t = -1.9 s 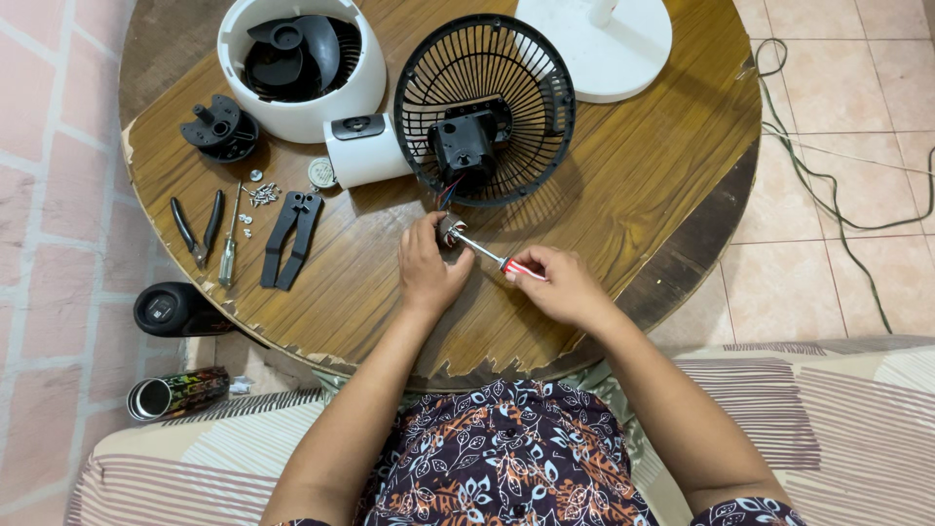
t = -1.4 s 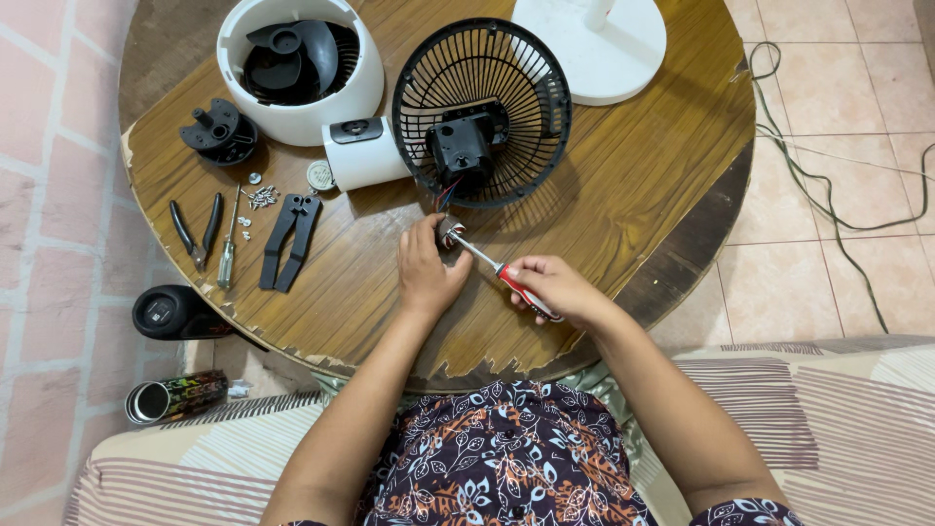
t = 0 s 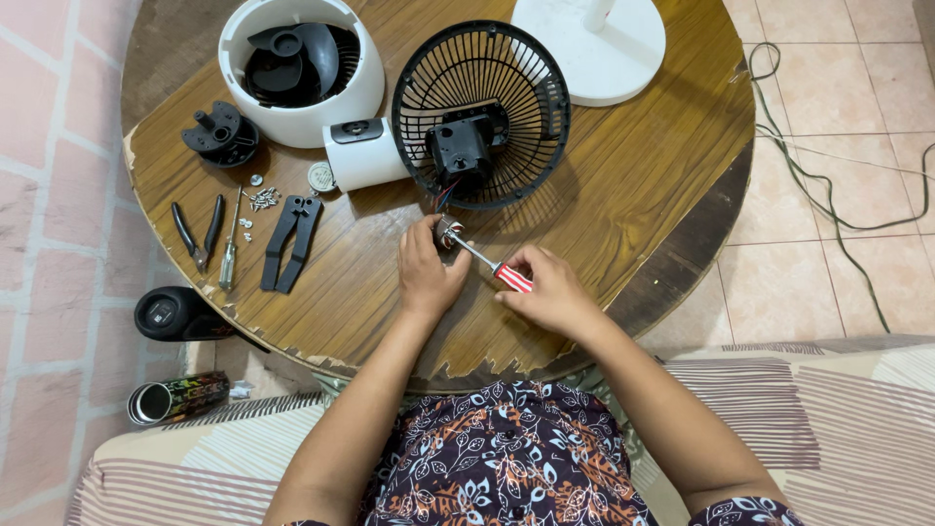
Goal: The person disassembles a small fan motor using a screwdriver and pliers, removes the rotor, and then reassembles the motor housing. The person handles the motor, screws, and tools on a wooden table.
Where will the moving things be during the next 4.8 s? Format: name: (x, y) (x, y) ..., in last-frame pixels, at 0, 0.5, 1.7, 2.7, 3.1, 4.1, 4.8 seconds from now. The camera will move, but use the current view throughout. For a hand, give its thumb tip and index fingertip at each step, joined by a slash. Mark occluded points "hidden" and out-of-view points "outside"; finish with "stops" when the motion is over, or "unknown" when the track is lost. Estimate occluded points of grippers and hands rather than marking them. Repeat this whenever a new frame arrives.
right hand: (499, 294)/(515, 265) (503, 274)/(500, 284) (508, 276)/(502, 286) (510, 275)/(505, 283) (499, 286)/(508, 264) (500, 289)/(518, 262) (510, 274)/(505, 280)

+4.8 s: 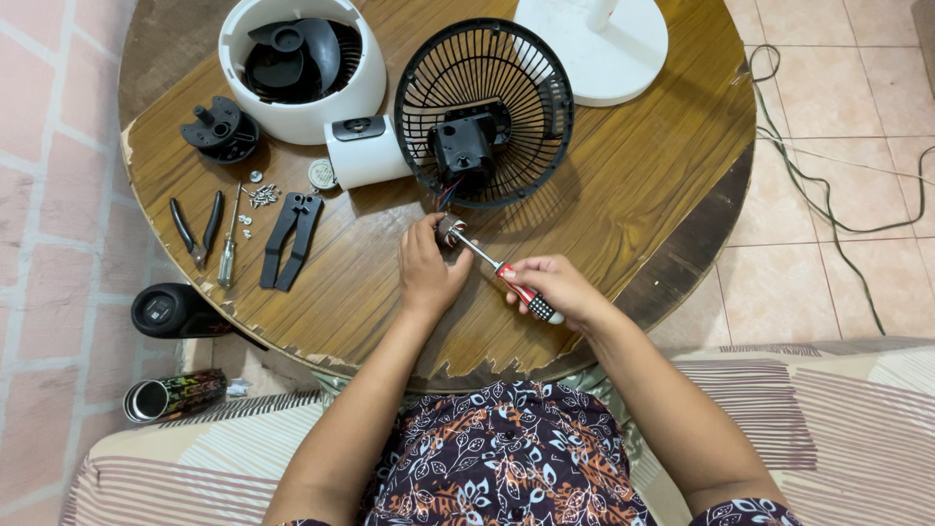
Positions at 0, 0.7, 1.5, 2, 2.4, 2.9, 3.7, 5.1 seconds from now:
right hand: (510, 274)/(505, 280) (512, 279)/(512, 250) (507, 276)/(498, 280) (515, 278)/(517, 251) (510, 273)/(501, 273) (517, 279)/(513, 254) (508, 274)/(499, 276) (512, 294)/(516, 249)

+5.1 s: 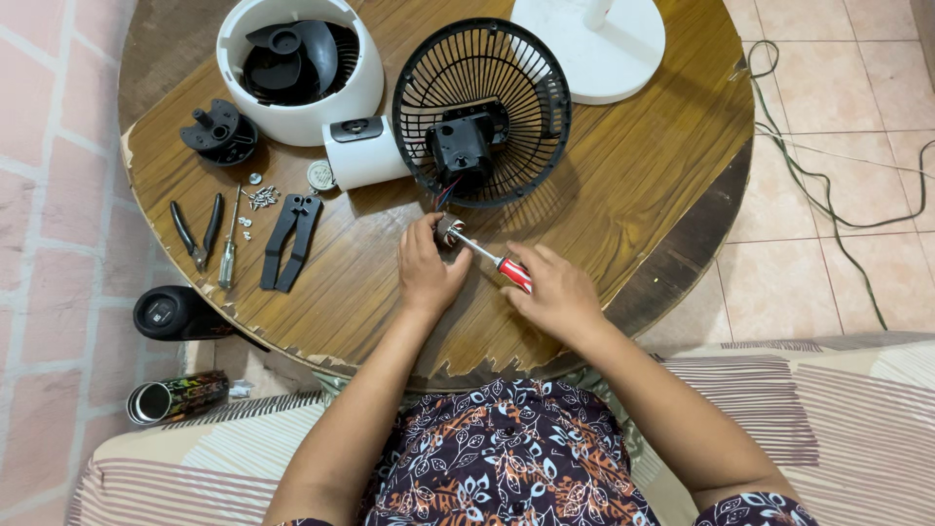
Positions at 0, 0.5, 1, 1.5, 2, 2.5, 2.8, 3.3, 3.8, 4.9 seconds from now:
right hand: (511, 293)/(515, 248) (511, 286)/(511, 264) (509, 272)/(498, 273) (515, 273)/(513, 247) (503, 274)/(496, 274) (518, 276)/(517, 252) (508, 273)/(507, 251) (511, 267)/(501, 270) (512, 278)/(509, 252) (515, 280)/(513, 254)

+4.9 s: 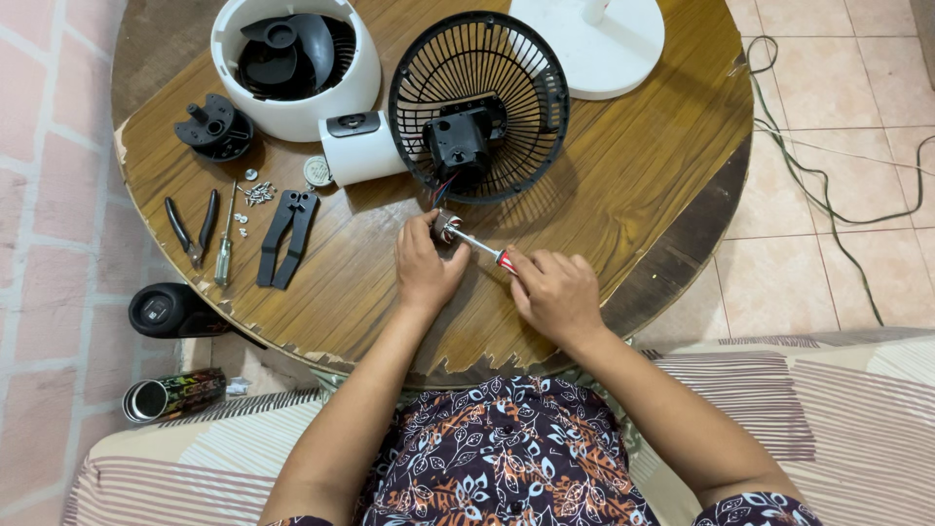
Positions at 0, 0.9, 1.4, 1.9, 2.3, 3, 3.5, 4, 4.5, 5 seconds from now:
right hand: (513, 277)/(510, 251) (504, 285)/(509, 256) (503, 269)/(507, 243) (500, 264)/(497, 276) (509, 272)/(508, 248) (500, 282)/(501, 275) (506, 270)/(511, 254) (501, 279)/(503, 281) (512, 274)/(505, 248) (516, 267)/(503, 264)

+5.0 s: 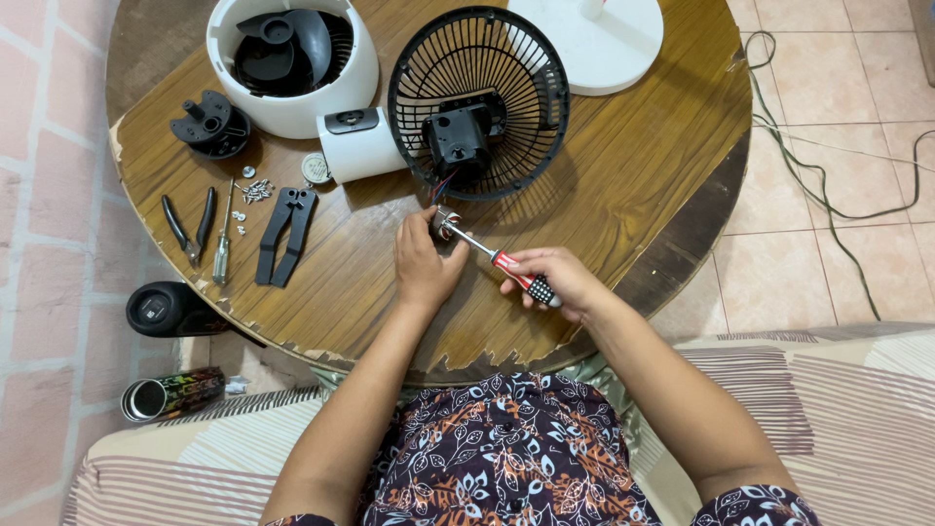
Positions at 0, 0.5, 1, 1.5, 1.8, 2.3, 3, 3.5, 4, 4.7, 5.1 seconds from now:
right hand: (516, 265)/(502, 262) (515, 280)/(508, 247) (504, 272)/(496, 256) (504, 286)/(511, 258) (511, 278)/(522, 266) (517, 260)/(502, 269) (512, 275)/(518, 259) (507, 261)/(502, 270) (517, 272)/(524, 260) (511, 264)/(499, 272) (514, 272)/(512, 253)

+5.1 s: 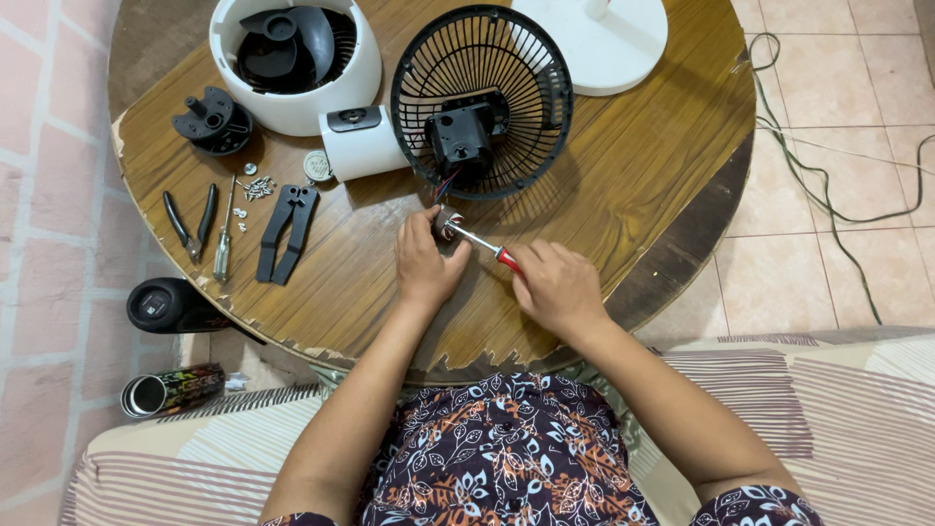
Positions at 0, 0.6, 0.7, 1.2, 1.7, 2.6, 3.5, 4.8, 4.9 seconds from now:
red and white handled screwdriver: (504, 257) (501, 266) (501, 267) (505, 257) (505, 266) (506, 257) (502, 267) (512, 274) (523, 267)
right hand: (515, 273)/(513, 253) (513, 264)/(502, 272) (502, 266)/(493, 272) (519, 278)/(512, 248) (511, 274)/(501, 275) (507, 270)/(508, 239) (506, 269)/(492, 270) (517, 283)/(505, 280) (529, 279)/(520, 272)

